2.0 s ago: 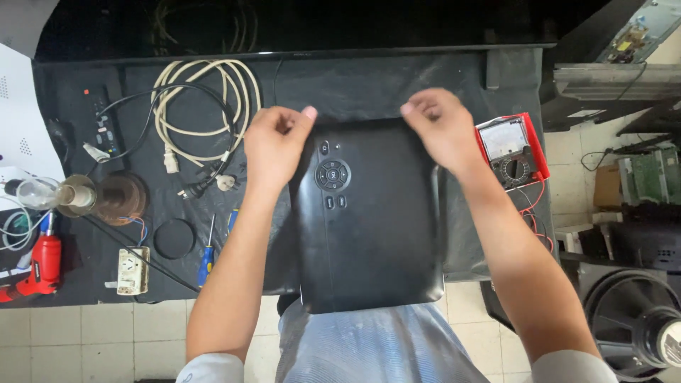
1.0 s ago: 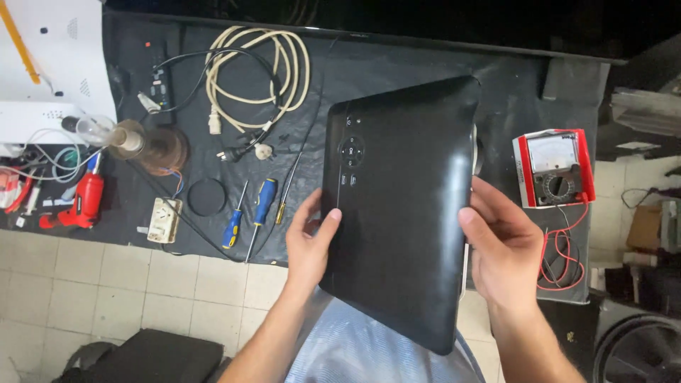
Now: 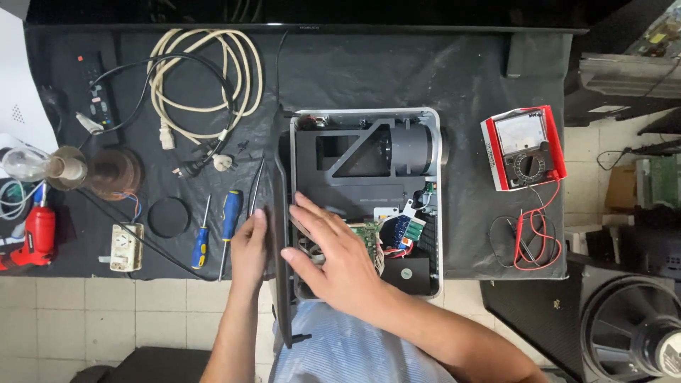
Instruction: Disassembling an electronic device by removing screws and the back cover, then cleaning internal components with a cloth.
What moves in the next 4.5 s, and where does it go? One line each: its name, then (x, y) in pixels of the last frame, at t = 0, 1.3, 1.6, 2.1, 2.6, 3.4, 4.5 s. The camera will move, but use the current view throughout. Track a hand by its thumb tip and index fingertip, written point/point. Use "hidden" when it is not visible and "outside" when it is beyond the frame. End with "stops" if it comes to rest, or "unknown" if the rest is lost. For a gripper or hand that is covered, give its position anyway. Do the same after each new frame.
black projector cover with buttons: (282, 229) (323, 215) stops
crumpled pale blue-white cloth: hidden outside outside outside outside (159, 333) (329, 344)
left hand: (258, 211)/(272, 231) (84, 355)/(99, 343) outside outside outside outside/(99, 357) (313, 378)/(315, 342)
right hand: (286, 253)/(291, 208) outside/(75, 365) outside outside outside (108, 381)/(133, 339) (332, 372)/(340, 358)

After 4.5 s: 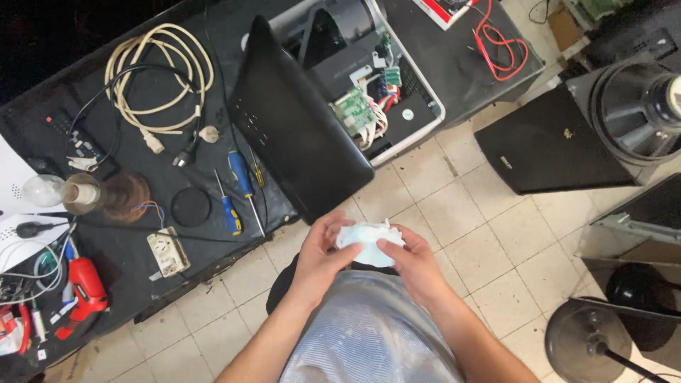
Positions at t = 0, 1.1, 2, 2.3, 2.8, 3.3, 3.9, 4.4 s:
black projector cover with buttons: (295, 126) (288, 122) (288, 122) (265, 104) (265, 104) (265, 104) (289, 120) (308, 142)
crumpled pale blue-white cloth: (369, 242) (389, 43) (338, 48) (358, 63) (332, 86) (387, 77) (332, 51) (352, 68)
left hand: (360, 244)/(347, 222) (324, 80)/(316, 74) (292, 66)/(276, 54) (355, 31)/outside (341, 23)/(317, 18) (431, 29)/(380, 24) (308, 18)/(283, 9) (246, 144)/(238, 137)
right hand: (378, 241)/(379, 230) (399, 18)/(399, 7) (332, 4)/outside (363, 16)/(345, 6) outside (382, 24)/(379, 29) outside/(329, 4) (332, 32)/(354, 32)

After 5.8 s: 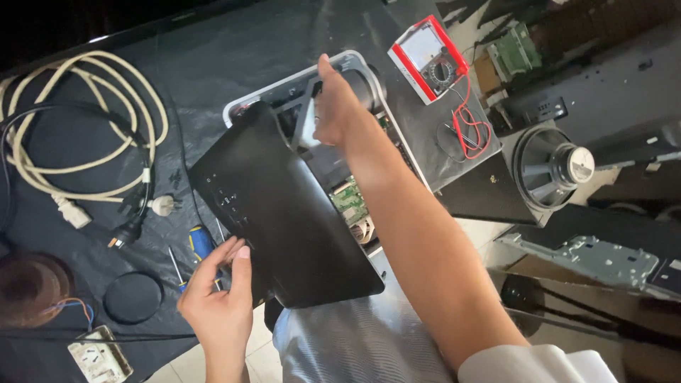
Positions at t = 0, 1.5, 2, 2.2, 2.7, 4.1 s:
crumpled pale blue-white cloth: (310, 126) (296, 137) (302, 131) (303, 125) hidden (307, 127)
left hand: (241, 250)/(235, 240) (273, 247)/(265, 236) (272, 249)/(263, 238) stops
right hand: (323, 54)/(321, 100) (298, 149)/(309, 142) (313, 125)/(314, 120) (315, 115)/(312, 116) (316, 135)/(308, 112) (322, 115)/(324, 112)

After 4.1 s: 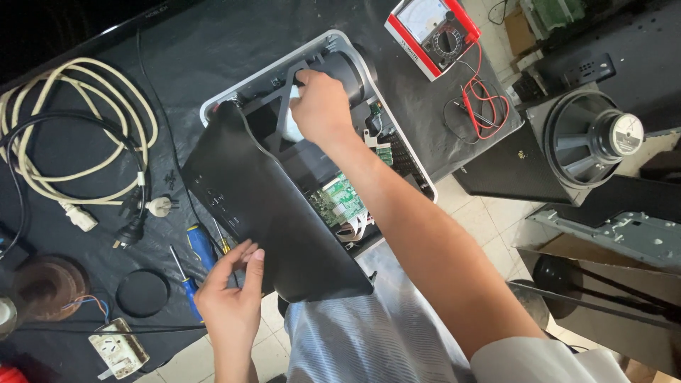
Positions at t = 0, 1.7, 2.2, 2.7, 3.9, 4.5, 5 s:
black projector cover with buttons: (268, 210) (270, 224) (279, 238) (285, 247) (277, 218) (277, 218) (260, 210)
crumpled pale blue-white cloth: (293, 119) (458, 74) hidden hidden (474, 136) (434, 107) (420, 110)
left hand: (258, 254)/(250, 244) (393, 266)/(396, 279) unknown
right hand: (308, 105)/(308, 102) (460, 39)/(432, 43) (450, 89)/(454, 92) unknown

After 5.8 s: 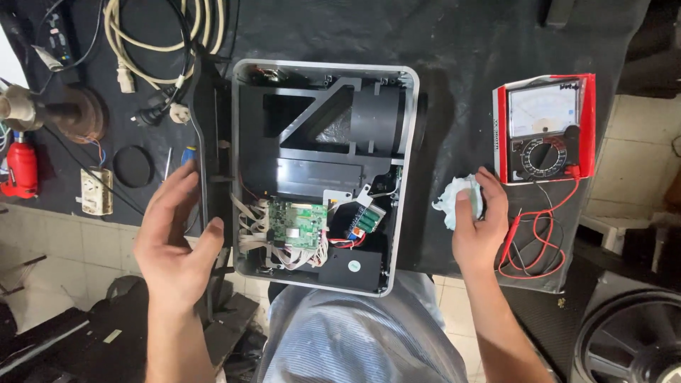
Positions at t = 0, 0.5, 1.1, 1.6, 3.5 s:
black projector cover with buttons: (208, 181) (220, 188) stops
coiled beige power cable: (160, 32) (160, 32) (160, 32) (167, 14) outside
left hand: (215, 219)/(194, 180) (127, 155)/(126, 146) (215, 47)/(198, 21) (259, 46)/outside outside
right hand: (466, 193)/(478, 176) (492, 200)/(510, 180) (427, 289)/(454, 282) (391, 316)/(421, 313) (209, 374)/(211, 357)

